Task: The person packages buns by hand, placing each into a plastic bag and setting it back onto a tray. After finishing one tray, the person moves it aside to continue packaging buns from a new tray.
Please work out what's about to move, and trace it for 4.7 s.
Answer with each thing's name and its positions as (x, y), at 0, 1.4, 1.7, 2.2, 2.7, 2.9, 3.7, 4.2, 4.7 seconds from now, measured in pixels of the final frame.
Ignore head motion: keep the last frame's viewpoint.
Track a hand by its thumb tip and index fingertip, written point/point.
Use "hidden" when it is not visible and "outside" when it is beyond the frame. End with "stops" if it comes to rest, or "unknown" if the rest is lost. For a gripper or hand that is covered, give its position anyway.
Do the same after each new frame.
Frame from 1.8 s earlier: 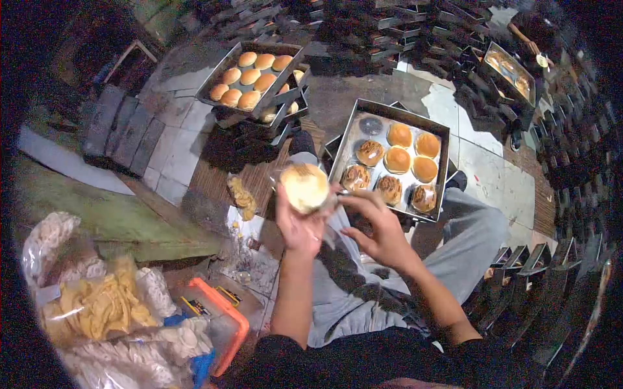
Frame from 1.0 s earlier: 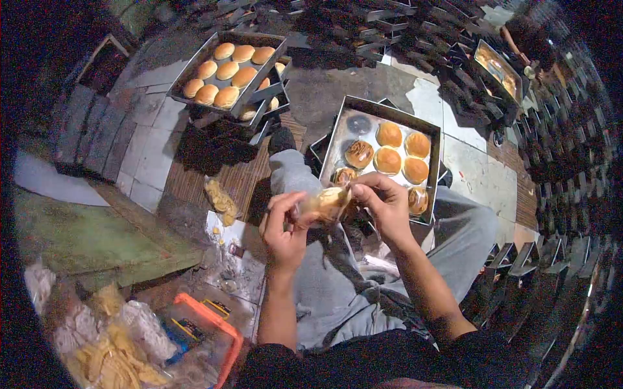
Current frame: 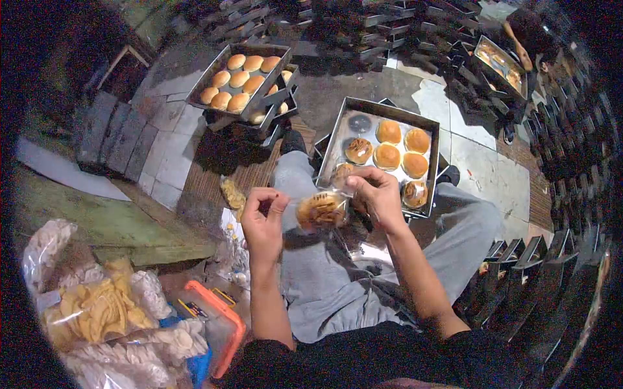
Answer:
bun in clear printed bag: (321, 211) (368, 122) stops
clear printed plastic bag: hidden hidden hidden hidden (404, 242) (414, 242) (377, 217) (378, 250) (362, 251)
left hand: (286, 193)/(280, 196) (353, 197)/(347, 186) (369, 212)/(365, 204) (375, 263)/(371, 253) (390, 237)/(384, 234) (402, 248)/(391, 247) (378, 191)/(386, 196) (389, 220)/(385, 226) (341, 214)/(357, 226)
right hand: (344, 182)/(343, 181) (380, 128)/(378, 138) (380, 237)/(383, 234) (382, 273)/(380, 268) (431, 236)/(430, 218) (434, 237)/(436, 221) (486, 225)/(471, 220) (405, 224)/(402, 227) (381, 234)/(377, 238)

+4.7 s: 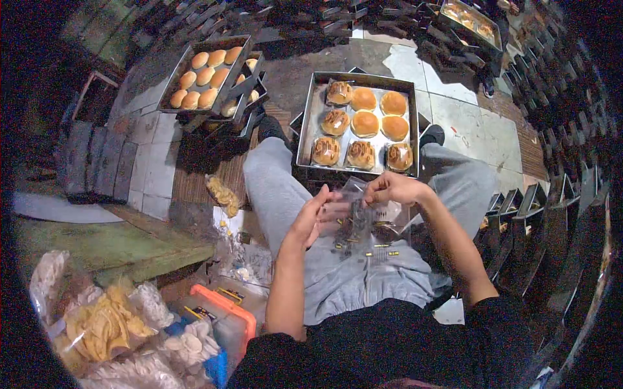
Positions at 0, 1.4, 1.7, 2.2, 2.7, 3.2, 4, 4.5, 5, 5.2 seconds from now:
golden round bun: (363, 99) (363, 99) (363, 99) (363, 99) (363, 99) (363, 99) (363, 99) (363, 99) (367, 102) (406, 96)
clear printed plastic bag: (352, 222) (363, 222) (361, 223) (384, 211) (372, 213) (359, 214) (380, 214) (283, 143) stops
left hand: (323, 187)/(343, 197) (335, 217)/(345, 207) (348, 227)/(353, 210) (368, 203)/(363, 178) (347, 222)/(346, 221) (353, 237)/(346, 231) (377, 200)/(390, 181) (267, 121)/(276, 118) (264, 116)/(280, 116) (259, 121)/(272, 118)
right hand: (369, 201)/(366, 205) (401, 190)/(399, 192) (385, 197)/(379, 195) (400, 190)/(396, 187) (389, 200)/(386, 202) (380, 233)/(375, 224) (383, 220)/(383, 184) (338, 131)/(337, 118) (372, 88)/(373, 94) (419, 90)/(411, 88)

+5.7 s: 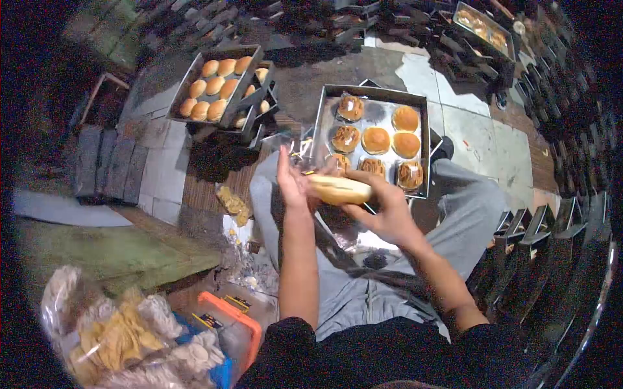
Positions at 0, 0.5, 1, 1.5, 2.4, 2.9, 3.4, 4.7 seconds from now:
golden round bun: (339, 189) (334, 158) (315, 175) (307, 213) (308, 210) (382, 108) stops
clear printed plastic bag: (304, 156) (343, 158) (320, 177) (310, 210) (308, 210) (382, 108) stops
left hand: (280, 148)/(300, 141) (307, 162)/(326, 152) (275, 182)/(306, 164) (280, 216)/(279, 213) (300, 231)/(291, 223) (343, 225)/(335, 202) (338, 179)/(341, 164) (292, 147)/(302, 145)
right hand: (351, 215)/(347, 180) (331, 196)/(326, 175) (349, 204)/(348, 189) (325, 214)/(324, 207) (323, 197)/(318, 206) (395, 133)/(400, 137) (375, 250)/(372, 238) (359, 174)/(359, 164)

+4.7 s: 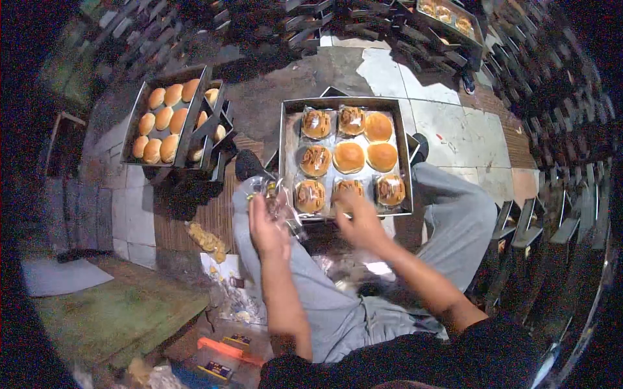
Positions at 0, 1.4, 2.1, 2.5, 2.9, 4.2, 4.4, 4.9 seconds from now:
golden round bun: (349, 157) (326, 252) (296, 225) (306, 218) (329, 211) (280, 281) (294, 276) (282, 264)
clear printed plastic bag: (275, 202) (295, 201) (292, 196) (308, 205) (327, 200) (283, 274) (297, 272) (282, 263)
left hand: (258, 196)/(269, 188) (259, 213)/(285, 197) (254, 232)/(275, 200) (265, 228)/(292, 199) (312, 232)/(339, 206) (249, 298)/(244, 297) (255, 296)/(251, 298) (264, 295)/(263, 297)
right hand: (340, 211)/(338, 199) (344, 269)/(335, 250) (319, 256)/(292, 241) (325, 274)/(305, 253) (352, 276)/(343, 256) (293, 298)/(291, 293) (318, 271)/(321, 266) (306, 254)/(310, 265)

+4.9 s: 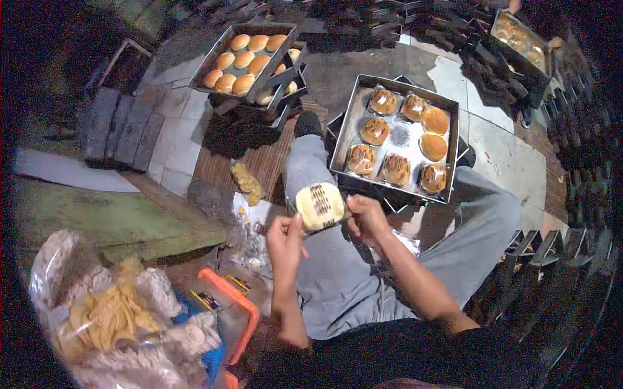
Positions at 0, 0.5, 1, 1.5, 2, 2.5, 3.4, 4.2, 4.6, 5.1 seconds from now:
golden round bun: (320, 205) (393, 154) (407, 135) stops
golden round bun: (433, 146) (433, 146) (433, 146) (433, 146) (433, 146) (433, 146) (443, 145) (383, 234) (350, 167) (373, 155)
clear printed plastic bag: (320, 205) (393, 154) (407, 135) stops
clear printed plastic bag: hidden hidden hidden (411, 236) (441, 224) (321, 136) (339, 155) (336, 162) (345, 156) (368, 152)
left hand: (300, 216)/(297, 220) (384, 200)/(376, 176) (376, 199)/(374, 193) (401, 242)/(402, 230) (426, 226)/(444, 201) (298, 133)/(311, 128) (314, 142)/(332, 139) (309, 147)/(333, 144) (321, 154)/(344, 144) (346, 149)/(370, 144)
right hand: (349, 197)/(348, 209) (413, 148)/(411, 153) (396, 253)/(397, 238) (422, 231)/(422, 221) (412, 240)/(423, 200) (423, 143)/(429, 143) (457, 142)/(454, 145) (397, 227)/(394, 218) (363, 205)/(347, 178) (365, 204)/(364, 196)

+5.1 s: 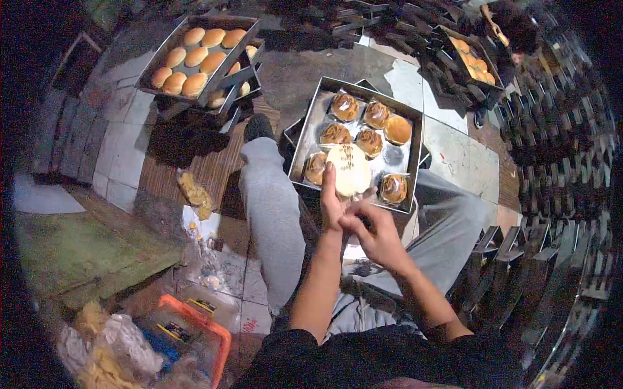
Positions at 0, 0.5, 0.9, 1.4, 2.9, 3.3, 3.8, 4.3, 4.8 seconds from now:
golden round bun: (348, 170) (319, 174) (310, 228) (320, 233) (357, 191) (393, 156) stops
clear printed plastic bag: (348, 170) (314, 171) (305, 222) (318, 229) (356, 191) (393, 156) stops
clear printed plastic bag: hidden hidden hidden hidden hidden hidden (374, 255) (421, 215) (307, 149)
left hand: (319, 164)/(344, 157) (304, 182)/(329, 163) (294, 240)/(291, 236) (286, 231)/(281, 234) (328, 276)/(321, 255) (232, 259)/(225, 250) (373, 244)/(367, 239) (403, 243)/(417, 225) (295, 136)/(304, 133)
right hand: (349, 227)/(346, 218) (373, 312)/(366, 306) (348, 230)/(344, 225) (359, 220)/(356, 215) (382, 182)/(372, 182) (366, 263)/(366, 252) (374, 270)/(370, 258) (395, 261)/(404, 221) (382, 156)/(383, 151)

